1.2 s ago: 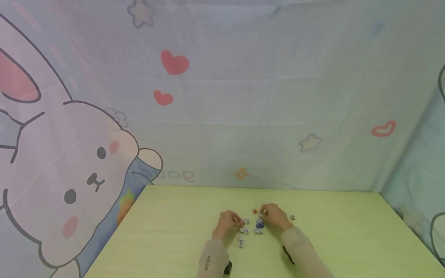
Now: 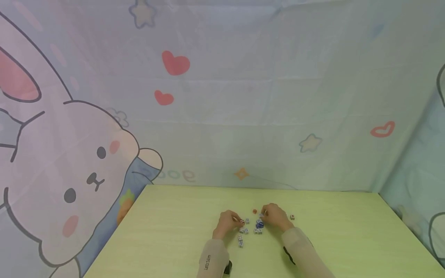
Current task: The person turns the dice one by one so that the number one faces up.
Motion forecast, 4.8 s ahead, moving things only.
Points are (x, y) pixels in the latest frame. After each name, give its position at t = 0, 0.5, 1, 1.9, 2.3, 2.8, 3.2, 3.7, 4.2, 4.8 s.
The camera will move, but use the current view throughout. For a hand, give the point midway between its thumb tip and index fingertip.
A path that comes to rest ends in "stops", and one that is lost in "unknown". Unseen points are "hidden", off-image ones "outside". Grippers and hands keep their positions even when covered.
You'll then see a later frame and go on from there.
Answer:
white die: (262, 216) (262, 215) (261, 217) (264, 216) (262, 217) (264, 217) (265, 212) (272, 209) (271, 212) (271, 212)
right hand: (258, 212) (258, 212) (258, 212) (260, 212) (258, 213) (259, 212) (260, 208) (267, 205) (266, 209) (265, 206)

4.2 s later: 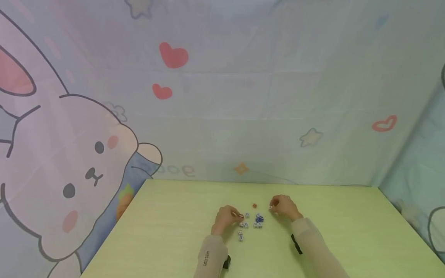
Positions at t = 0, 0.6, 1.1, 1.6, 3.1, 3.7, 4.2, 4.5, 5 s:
right hand: (266, 204) (264, 201) (258, 212) stops

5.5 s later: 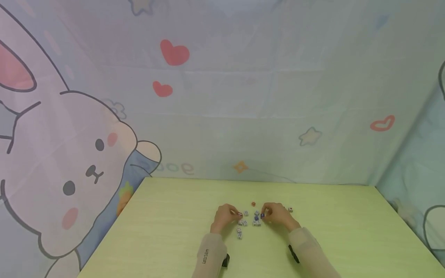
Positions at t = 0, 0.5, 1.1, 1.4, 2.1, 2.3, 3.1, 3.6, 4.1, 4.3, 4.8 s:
blue die: (263, 215) (262, 218) (263, 216) (263, 215) (266, 210) (265, 204) (261, 206) hidden hidden hidden hidden
right hand: (258, 212) (258, 213) (257, 210) (257, 211) (261, 206) (260, 201) (256, 202) (254, 205) (253, 209) stops

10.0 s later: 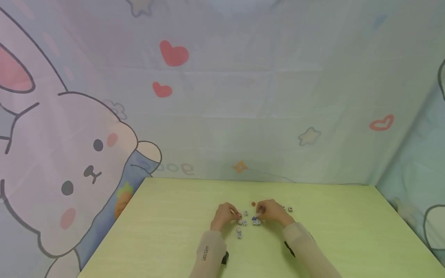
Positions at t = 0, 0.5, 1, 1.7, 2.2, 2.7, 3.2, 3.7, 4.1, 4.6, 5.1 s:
white die: (259, 215) (259, 216) (260, 216) (260, 215) (261, 216) (260, 216) (260, 216) (260, 217) (259, 216) (260, 215) (255, 203)
right hand: (254, 211) (254, 211) (255, 212) (255, 210) (256, 212) (256, 210) (256, 211) (256, 212) (255, 210) (255, 210) (251, 201)

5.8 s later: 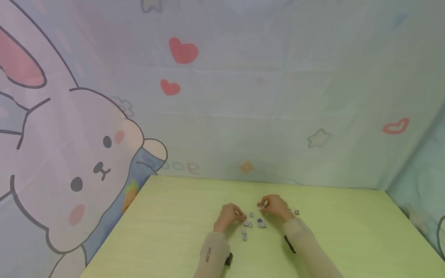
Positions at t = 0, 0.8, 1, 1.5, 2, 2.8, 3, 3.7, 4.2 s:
small red die: (259, 205) (259, 206) (257, 207) (257, 207) (262, 210) (269, 221) stops
right hand: (256, 204) (255, 199) (253, 200) (254, 201) (257, 204) (265, 215) stops

